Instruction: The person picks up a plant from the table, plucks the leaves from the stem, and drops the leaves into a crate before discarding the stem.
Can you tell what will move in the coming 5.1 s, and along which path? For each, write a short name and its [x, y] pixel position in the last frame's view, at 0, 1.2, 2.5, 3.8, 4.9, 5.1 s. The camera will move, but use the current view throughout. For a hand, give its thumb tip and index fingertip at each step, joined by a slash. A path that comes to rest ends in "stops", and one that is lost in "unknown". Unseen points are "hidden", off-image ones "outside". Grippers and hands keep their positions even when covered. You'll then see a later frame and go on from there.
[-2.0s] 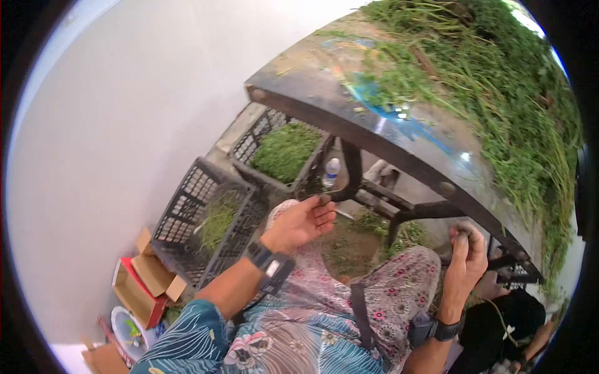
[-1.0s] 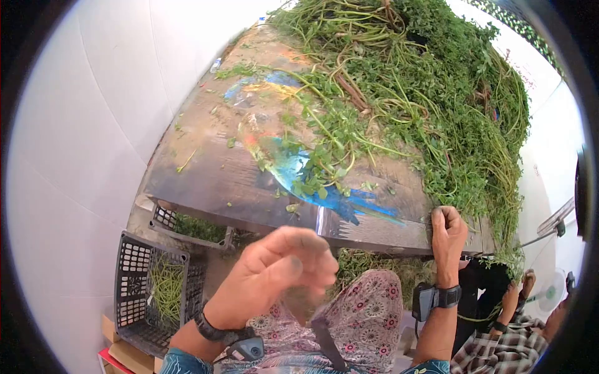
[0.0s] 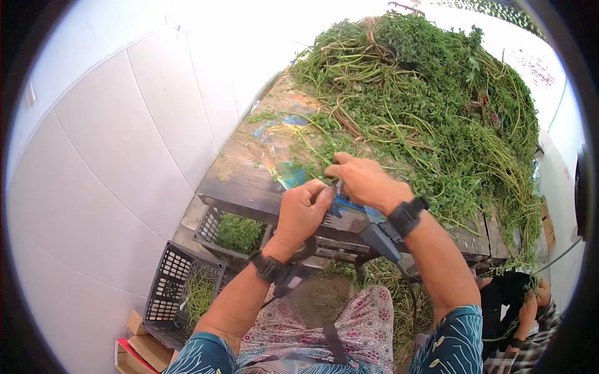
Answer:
long leafy green plant stem: [328, 161] [392, 178] [396, 260] [379, 244] [340, 243] [339, 237]
left hand: [329, 190]/[326, 198] [326, 188]/[326, 175] [358, 291]/[362, 283] [355, 289]/[361, 288] [361, 281]/[363, 279] [355, 285]/[358, 288]
right hand: [348, 178]/[340, 171] [459, 204]/[456, 196] [394, 290]/[390, 244] [389, 271]/[387, 266] [368, 289]/[363, 288] [375, 285]/[371, 281]

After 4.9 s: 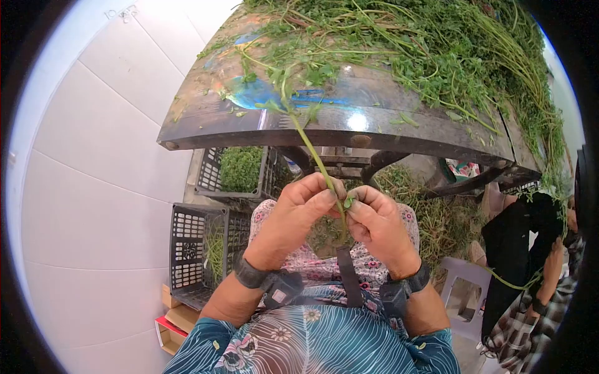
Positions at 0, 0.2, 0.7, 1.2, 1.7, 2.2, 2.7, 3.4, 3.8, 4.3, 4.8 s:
long leafy green plant stem: [312, 150] [308, 142] [352, 154] [346, 158] [347, 161] [353, 171] [360, 179] [359, 180] [360, 179] [364, 196] [360, 186]
left hand: [335, 194]/[341, 191] [330, 200]/[337, 205] [334, 245]/[340, 243] [325, 203]/[326, 207] [329, 206]/[331, 209] [329, 211]/[325, 208] [332, 216]/[327, 211] [332, 215]/[327, 209] [333, 217]/[329, 211] [337, 232]/[336, 223] [332, 216]/[334, 213]
right hand: [353, 204]/[347, 204] [362, 198]/[356, 193] [352, 178]/[343, 164] [347, 188]/[342, 181] [344, 205]/[341, 190] [353, 208]/[351, 189] [360, 202]/[355, 191] [374, 194]/[365, 190] [350, 213]/[347, 205] [373, 185]/[364, 179] [360, 197]/[355, 188]

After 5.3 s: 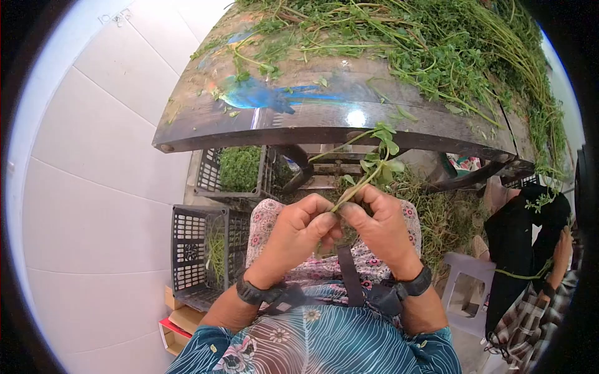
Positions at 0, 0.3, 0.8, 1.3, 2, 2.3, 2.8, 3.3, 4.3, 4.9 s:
long leafy green plant stem: [356, 188] [344, 182] [346, 198] [347, 214] [344, 221] [335, 215] [329, 214] [317, 201] [259, 225] [205, 236]
handful of green leaves: hidden hidden hidden [379, 231] [370, 236] [356, 212] [352, 205] [352, 201] [312, 214] hidden
left hand: [332, 215]/[336, 217] [321, 205]/[327, 209] [323, 214]/[325, 220] [325, 228]/[326, 228] [331, 231]/[331, 227] [338, 227]/[340, 219] [330, 215]/[330, 210] [313, 198]/[316, 197] [258, 225]/[263, 226] [181, 210]/[190, 210]
right hand: [345, 206]/[343, 205] [352, 209]/[350, 204] [353, 209]/[349, 198] [370, 206]/[363, 208] [355, 219]/[345, 204] [352, 216]/[341, 200] [341, 216]/[339, 202] [344, 215]/[337, 204] [297, 209]/[292, 201] [303, 192]/[295, 192]

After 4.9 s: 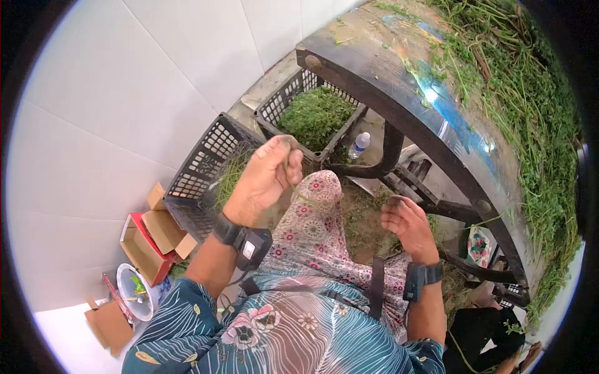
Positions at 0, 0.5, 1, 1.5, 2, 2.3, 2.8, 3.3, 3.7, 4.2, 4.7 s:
long leafy green plant stem: [296, 187] [232, 166] hidden hidden hidden hidden hidden hidden hidden hidden hidden
branched leafy green plant stem: hidden [532, 226] [532, 226] [532, 226] [558, 199] [579, 180] hidden [471, 211] [441, 223] [430, 231] [426, 233]
left hand: [287, 140]/[296, 146] [192, 136]/[195, 131] [312, 171]/[318, 167] [430, 237]/[432, 234] [438, 244]/[442, 241] [438, 247]/[442, 244] [465, 244]/[466, 245] [465, 232]/[469, 217] [447, 229]/[445, 227] [437, 248]/[435, 245] [438, 250]/[429, 249]
right hand: [403, 205]/[393, 198] [418, 236]/[409, 227] [466, 234]/[460, 227] [461, 279]/[463, 266] [567, 224]/[565, 222] unknown

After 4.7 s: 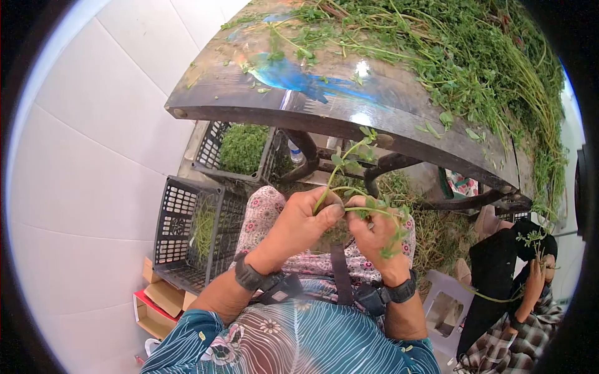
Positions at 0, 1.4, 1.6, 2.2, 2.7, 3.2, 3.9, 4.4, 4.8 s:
branched leafy green plant stem: [339, 198] [342, 204] [345, 206] [347, 214] [344, 218] [341, 224] [326, 206] [332, 215] [337, 226]
handful of green leaves: hidden [398, 216] [398, 221] [405, 220] [411, 219] [408, 223] [403, 230] [393, 232] [384, 233]
left hand: [342, 209]/[338, 213] [337, 210]/[335, 213] [340, 206]/[339, 219] [344, 216]/[340, 228] [340, 217]/[335, 226] [337, 222]/[333, 223] [315, 188]/[315, 198] [323, 203]/[321, 205] [336, 221]/[333, 216]
right hand: [352, 214]/[350, 203] [393, 197]/[384, 188] [398, 197]/[390, 186] [363, 208]/[357, 204] [404, 192]/[400, 186] [365, 219]/[366, 210] [402, 204]/[397, 199] [359, 228]/[353, 225] [356, 234]/[352, 225]

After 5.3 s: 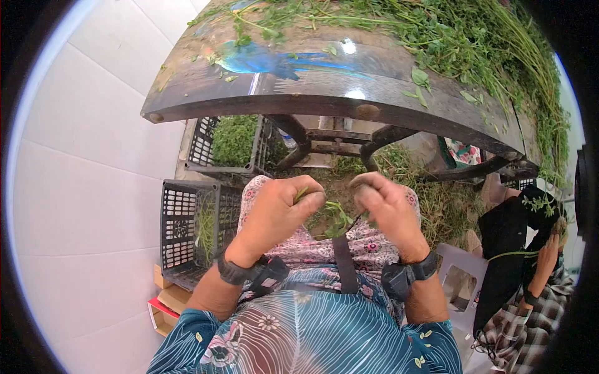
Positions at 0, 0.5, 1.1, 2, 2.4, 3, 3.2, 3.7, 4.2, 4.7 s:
branched leafy green plant stem: [326, 204] [329, 203] [335, 196] [177, 197] hidden hidden hidden hidden hidden hidden
handful of green leaves: [369, 217] [365, 220] [361, 223] [377, 205] [353, 207] hidden hidden hidden hidden hidden
tangled clump of leafy plants: hidden hidden hidden hidden hidden hidden hidden [458, 44] outside [440, 22]
left hand: [321, 199]/[318, 196] [320, 205]/[317, 202] [326, 202]/[324, 200] [176, 200]/[173, 197] [229, 207]/[230, 196] [270, 217]/[271, 210] [269, 215]/[272, 208] [277, 213]/[277, 208] stops
right hand: [361, 195]/[353, 190] [353, 207]/[349, 203] [355, 199]/[349, 193] [373, 183]/[371, 178] [346, 185]/[342, 178] [265, 127]/[262, 127] [271, 162]/[263, 163] [480, 79]/[472, 59] unknown

